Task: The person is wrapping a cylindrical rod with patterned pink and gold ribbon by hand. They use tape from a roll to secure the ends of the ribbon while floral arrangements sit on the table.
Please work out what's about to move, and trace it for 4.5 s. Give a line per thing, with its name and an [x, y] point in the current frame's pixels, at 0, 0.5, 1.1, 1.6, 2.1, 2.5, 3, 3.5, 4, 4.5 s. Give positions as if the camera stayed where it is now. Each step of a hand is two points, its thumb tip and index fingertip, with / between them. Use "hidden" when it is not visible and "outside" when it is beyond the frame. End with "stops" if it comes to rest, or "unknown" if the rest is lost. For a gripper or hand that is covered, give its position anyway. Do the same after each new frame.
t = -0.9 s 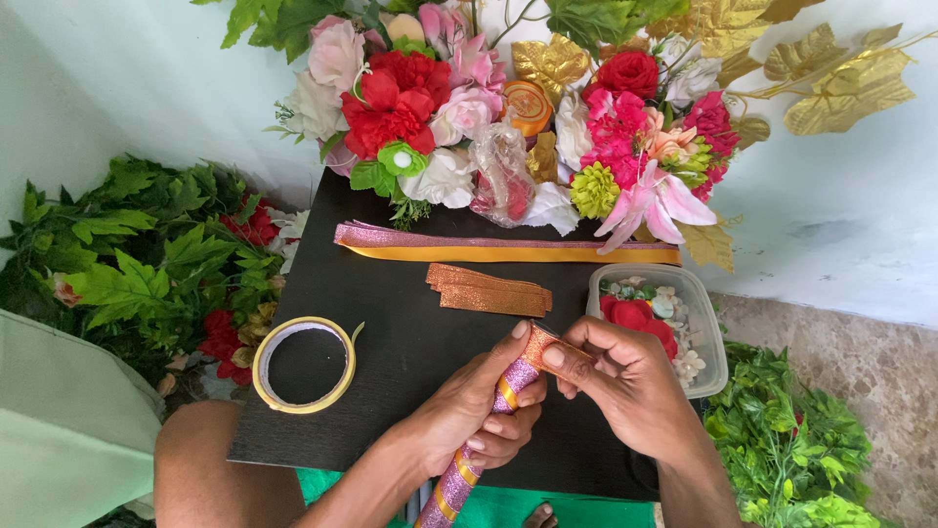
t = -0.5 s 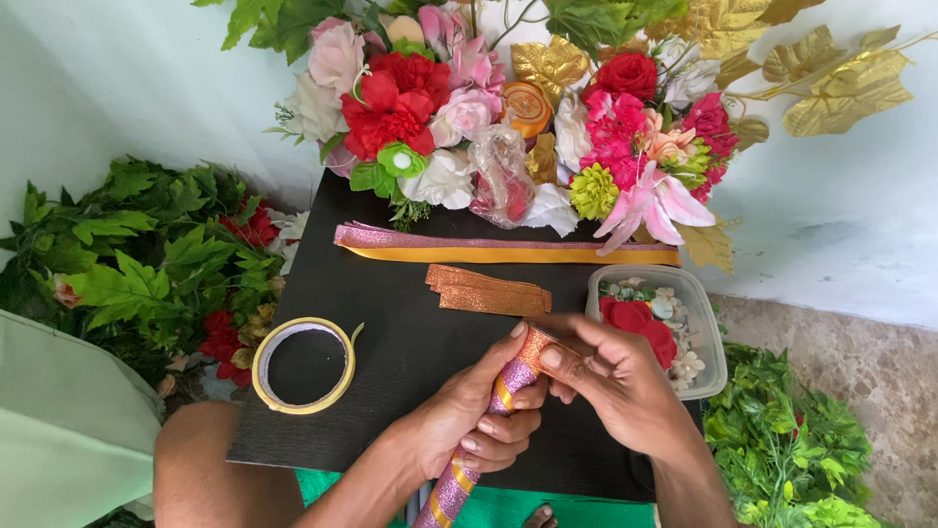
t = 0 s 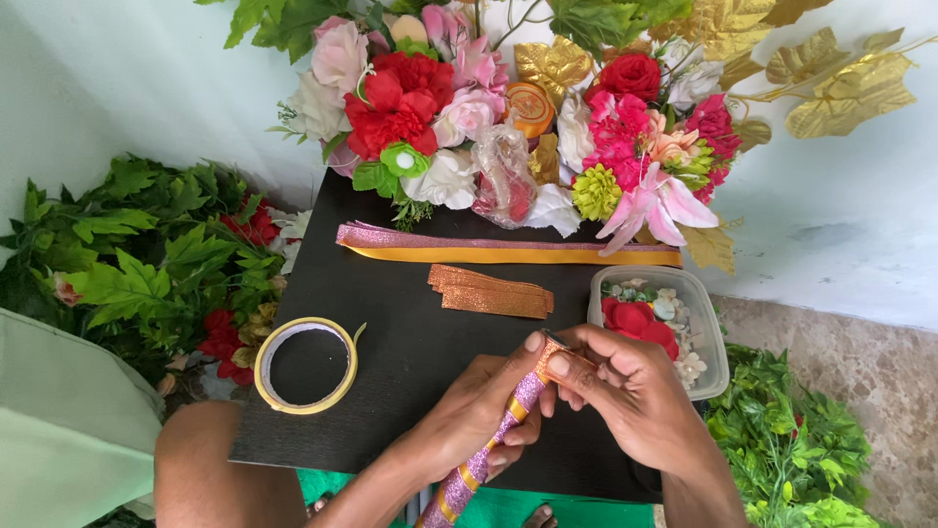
left hand: [541, 333]/[541, 414] [541, 331]/[524, 404] [537, 323]/[522, 400] [535, 327]/[522, 406] [534, 329]/[536, 419] [546, 336]/[538, 406] [535, 319]/[522, 396] [532, 325]/[522, 401] stops
right hand: [553, 363]/[550, 380] [549, 364]/[568, 391] [555, 358]/[562, 383] [552, 362]/[562, 384] [554, 361]/[549, 376] [552, 358]/[547, 369] [555, 359]/[567, 387] stops

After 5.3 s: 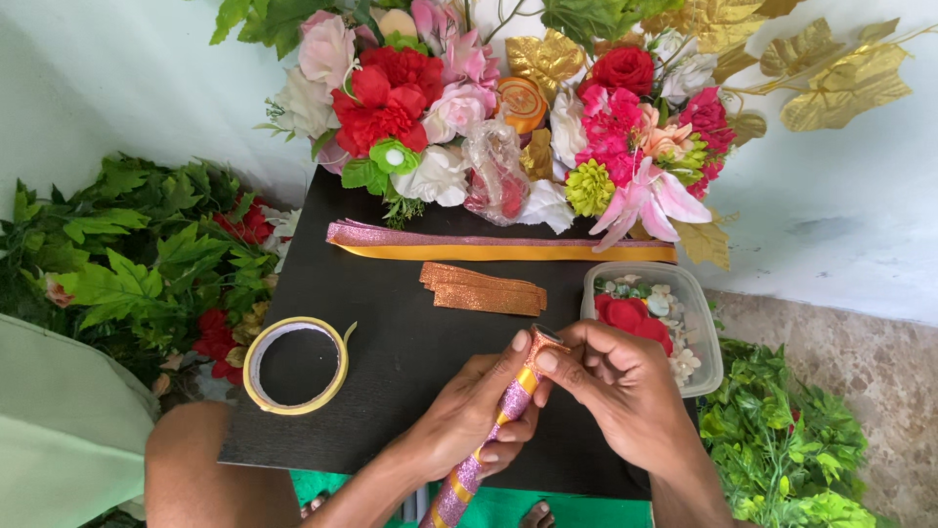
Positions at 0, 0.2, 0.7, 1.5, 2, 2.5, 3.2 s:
pink and gold ribbon-wrapped rod: [481, 446] [482, 446] [474, 444] [473, 445] [474, 447] [487, 456] outside
copper glitter ribbon strip: [541, 349] [542, 349] [535, 347] [534, 351] [530, 356] [543, 359] [396, 430]
left hand: [527, 330]/[536, 404] [530, 332]/[529, 403] [524, 321]/[516, 395] [523, 325]/[517, 402] [519, 329]/[511, 411] [526, 346]/[549, 408] [389, 445]/[408, 494]
right hand: [541, 357]/[539, 371] [537, 356]/[544, 374] [541, 355]/[546, 374] [543, 361]/[550, 381] [543, 366]/[552, 350] [544, 367]/[553, 385] [403, 446]/[429, 462]

